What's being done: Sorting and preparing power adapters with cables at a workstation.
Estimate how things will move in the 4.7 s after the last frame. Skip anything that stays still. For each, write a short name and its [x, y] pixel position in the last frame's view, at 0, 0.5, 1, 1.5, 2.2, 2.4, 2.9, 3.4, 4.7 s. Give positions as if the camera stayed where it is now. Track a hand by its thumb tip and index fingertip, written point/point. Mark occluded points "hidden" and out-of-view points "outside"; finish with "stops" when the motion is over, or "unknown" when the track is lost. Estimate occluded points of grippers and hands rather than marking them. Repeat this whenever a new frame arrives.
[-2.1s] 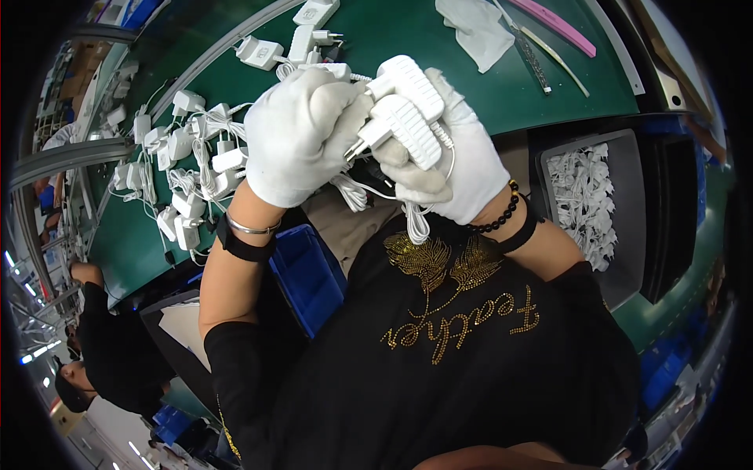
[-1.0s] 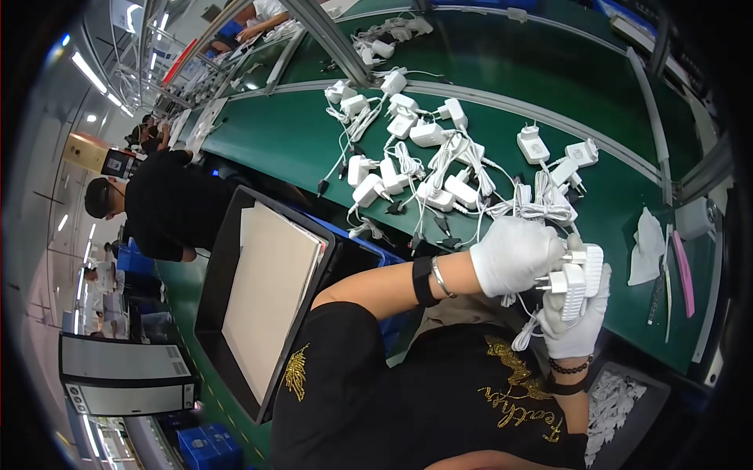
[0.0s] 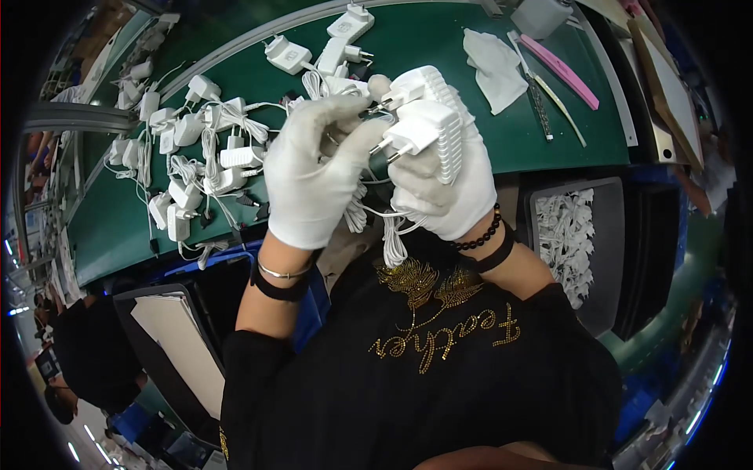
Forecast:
pair of white power adapters: [426, 115] [417, 128] [416, 132] [417, 128] [415, 137] [417, 138] [415, 140] [428, 133] [419, 135]
left hand: [356, 106]/[344, 109] [372, 143]/[361, 132] [380, 123]/[366, 122] [357, 118]/[358, 134] [372, 143]/[363, 136] [375, 142]/[364, 134] [382, 150]/[368, 144] [375, 127]/[377, 135] [362, 108]/[386, 134]
right hand: [455, 88]/[399, 93] [445, 91]/[395, 104] [441, 105]/[394, 119] [450, 100]/[401, 113] [448, 102]/[386, 103] [450, 104]/[406, 109] [444, 107]/[390, 116] [450, 105]/[397, 104] [452, 110]/[393, 118]

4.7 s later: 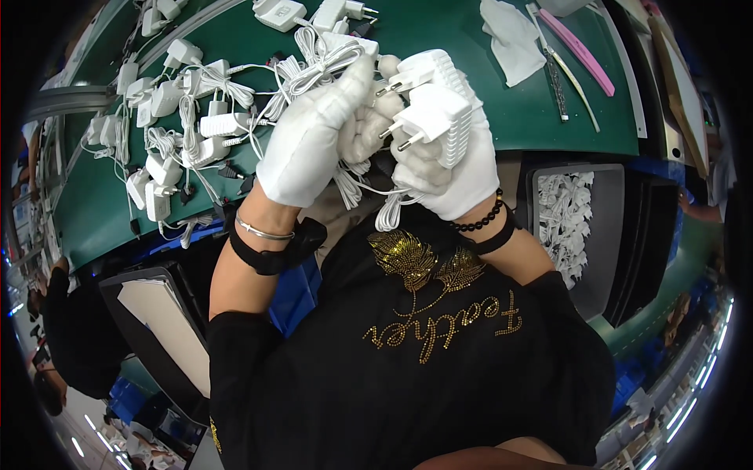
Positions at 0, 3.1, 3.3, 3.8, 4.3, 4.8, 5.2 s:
white power adapter with cable: [280, 13] outside outside [375, 101] [392, 108] [404, 119] [404, 144]
white power adapter with cable: [351, 49] [346, 23] [431, 5] [448, 102] [456, 125] [456, 125] [459, 114]
left hand: [368, 68]/[393, 99] outside outside [401, 130]/[348, 54] [428, 154]/[372, 60] [421, 153]/[382, 94] [413, 172]/[396, 125]
right hand: [472, 79]/[406, 81] [343, 51]/[340, 9] [414, 18]/outside [427, 141]/[461, 54] [437, 149]/[473, 85] [436, 153]/[467, 84] [436, 149]/[472, 75]

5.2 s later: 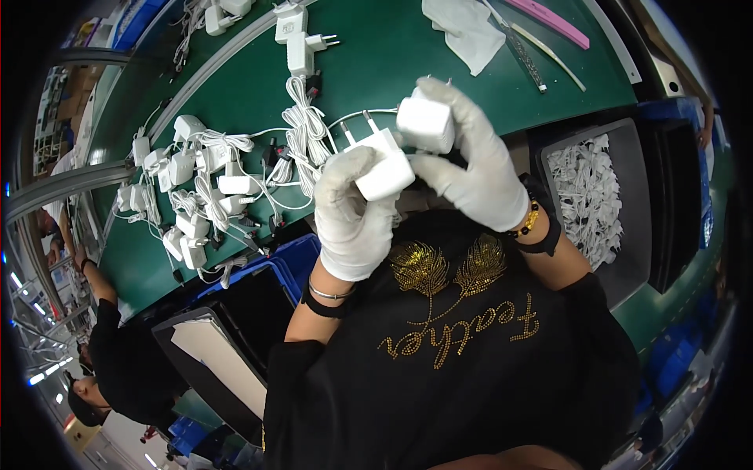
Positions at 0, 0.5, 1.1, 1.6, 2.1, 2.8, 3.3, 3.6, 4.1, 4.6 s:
white power adapter with cable: [381, 166] [391, 46] [398, 6] outside [480, 48] [654, 235] [670, 279] [622, 239] hidden hidden
white power adapter with cable: [425, 122] [422, 8] outside outside outside [667, 227] [680, 280] [630, 238] hidden hidden
bunch of white power adapters: [216, 16] [216, 16] outside outside [236, 68] [237, 80] stops
left hand: [398, 189]/[359, 155] [318, 108]/[292, 37] [213, 9]/outside outside [216, 137]/[181, 90] [335, 127]/[314, 90] [313, 120]/[293, 97] [311, 129]/[293, 103] unknown
right hand: [414, 161]/[424, 81] [460, 16]/outside outside outside outside/[365, 7] unknown

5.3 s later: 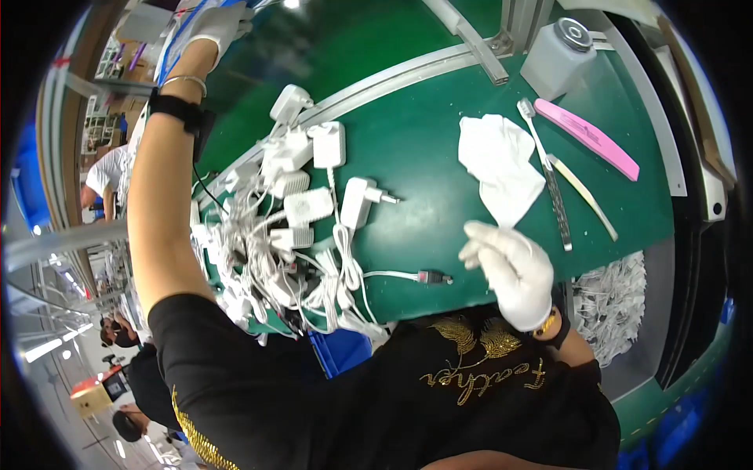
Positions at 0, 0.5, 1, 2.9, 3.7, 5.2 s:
white power adapter with cable: hidden [313, 98] [313, 98] [313, 98] [356, 84] [393, 269]
white power adapter with cable: [356, 202] [356, 202] [356, 202] [356, 202] [356, 202] [297, 318]
left hand: [244, 16]/[243, 14] [348, 317]/[356, 294] [38, 244]/[46, 221] [205, 464]/[180, 444] [250, 250]/[237, 231] [306, 344]/[276, 273]
right hand: [481, 256]/[464, 234] [434, 265]/[414, 217] [315, 336]/[276, 302] [344, 391]/[336, 363] [321, 33]/[319, 40] [388, 287]/[395, 215]

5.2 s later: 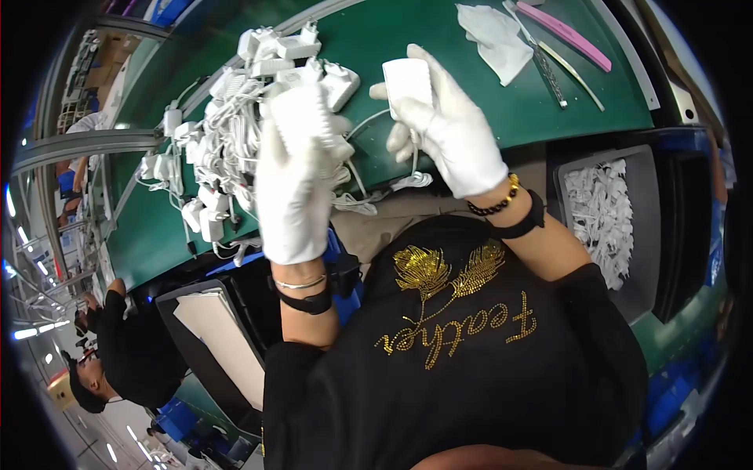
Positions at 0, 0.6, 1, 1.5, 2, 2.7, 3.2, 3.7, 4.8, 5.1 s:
white power adapter with cable: [408, 86] [476, 132] [472, 134] [442, 125] [567, 85] [669, 226] [665, 290] hidden hidden hidden
white power adapter with cable: [301, 117] [402, 142] [397, 148] [402, 134] [514, 119] [663, 238] [653, 290] hidden hidden hidden
white power adapter with cable: [337, 87] [337, 87] [337, 87] [337, 87] [337, 92] [369, 95] [344, 78] [224, 139] [261, 172] [275, 169]
white power adapter with cable: hidden hidden hidden hidden hidden hidden hidden hidden [412, 3] [439, 15]
left hand: [310, 142]/[280, 89] [437, 173]/[386, 110] [431, 181]/[383, 121] [421, 147]/[408, 98] [348, 102]/[328, 70] [379, 93]/[349, 66] [354, 76]/[329, 48] [262, 170]/[200, 125] [284, 174]/[248, 149] [316, 186]/[301, 141]
right hand: [401, 110]/[403, 59] [444, 166]/[450, 89] [438, 170]/[447, 97] [410, 162]/[435, 83] [562, 79]/[492, 66] [720, 280]/[717, 223] [670, 286]/[664, 282] [656, 221]/[662, 220] outside [419, 25]/outside

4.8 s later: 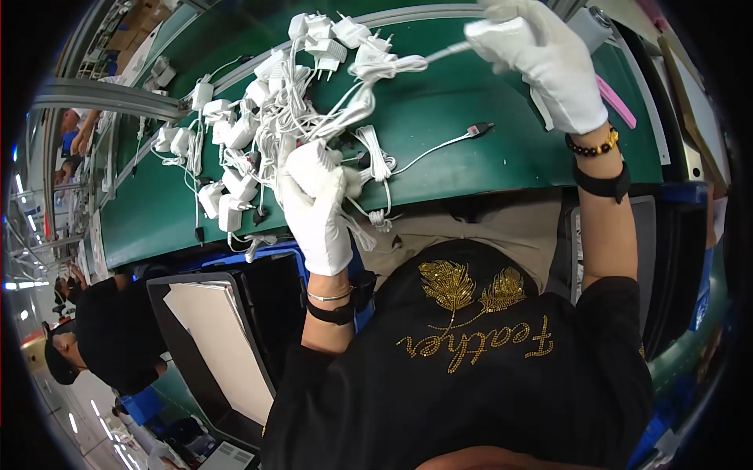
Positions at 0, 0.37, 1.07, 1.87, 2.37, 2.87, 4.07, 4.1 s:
white power adapter with cable: [312, 168] [338, 168] [384, 125] [249, 210] [371, 133] [422, 169] [413, 183] [412, 183]
white power adapter with cable: [499, 41] [504, 52] [488, 95] stops
white power adapter with cable: [351, 32] [351, 32] [351, 32] [407, 71] [545, 105] [489, 156] [469, 174] [468, 174]
left hand: [339, 175]/[297, 141] [381, 194]/[363, 145] [413, 137]/[386, 99] [261, 223]/[227, 127] [398, 165]/[345, 101] [452, 201]/[406, 138] [455, 210]/[400, 144] [455, 210]/[402, 144]
right hand: [494, 29]/[484, 18] [485, 58]/[490, 34] [456, 99]/[448, 68] [396, 93]/[399, 52] [600, 99]/[536, 57] [473, 190]/[498, 110] [446, 215]/[455, 150] [446, 215]/[456, 152]

